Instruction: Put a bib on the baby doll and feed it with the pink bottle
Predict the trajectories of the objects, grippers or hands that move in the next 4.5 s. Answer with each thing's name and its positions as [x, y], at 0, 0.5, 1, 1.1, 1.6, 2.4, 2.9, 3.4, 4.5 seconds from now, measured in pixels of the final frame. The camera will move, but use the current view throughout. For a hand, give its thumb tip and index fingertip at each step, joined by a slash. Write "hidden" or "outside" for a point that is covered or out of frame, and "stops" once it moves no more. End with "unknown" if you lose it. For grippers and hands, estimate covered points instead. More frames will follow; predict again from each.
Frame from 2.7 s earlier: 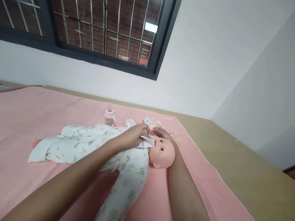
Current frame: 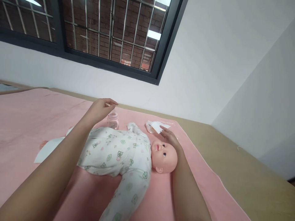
pink baby bottle: [113, 119] [113, 119] [113, 119] [113, 119] [113, 120] [115, 120] [112, 121] [119, 109] [141, 126]
clear bottle cap: hidden hidden hidden hidden [179, 135] hidden hidden [187, 125] [149, 110]
left hand: [115, 107]/[117, 107] [115, 105]/[117, 106] [112, 107]/[114, 109] [111, 109]/[113, 111] [110, 118]/[109, 111] [116, 126]/[113, 113] [116, 128]/[112, 118] [122, 113]/[121, 103] [144, 132]/[146, 105]
right hand: [161, 130]/[160, 126] [165, 127]/[166, 123] [159, 127]/[159, 122] [163, 125]/[163, 122] [178, 135]/[176, 133] [172, 139]/[179, 135] [172, 138]/[178, 135] [181, 122]/[190, 123] [135, 144]/[153, 98]

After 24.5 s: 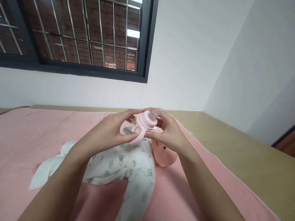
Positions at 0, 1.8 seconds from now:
pink baby bottle: [142, 125] [101, 126]
left hand: [142, 134]/[145, 114] [106, 130]/[104, 129]
right hand: [140, 136]/[142, 114] [164, 133]/[164, 132]

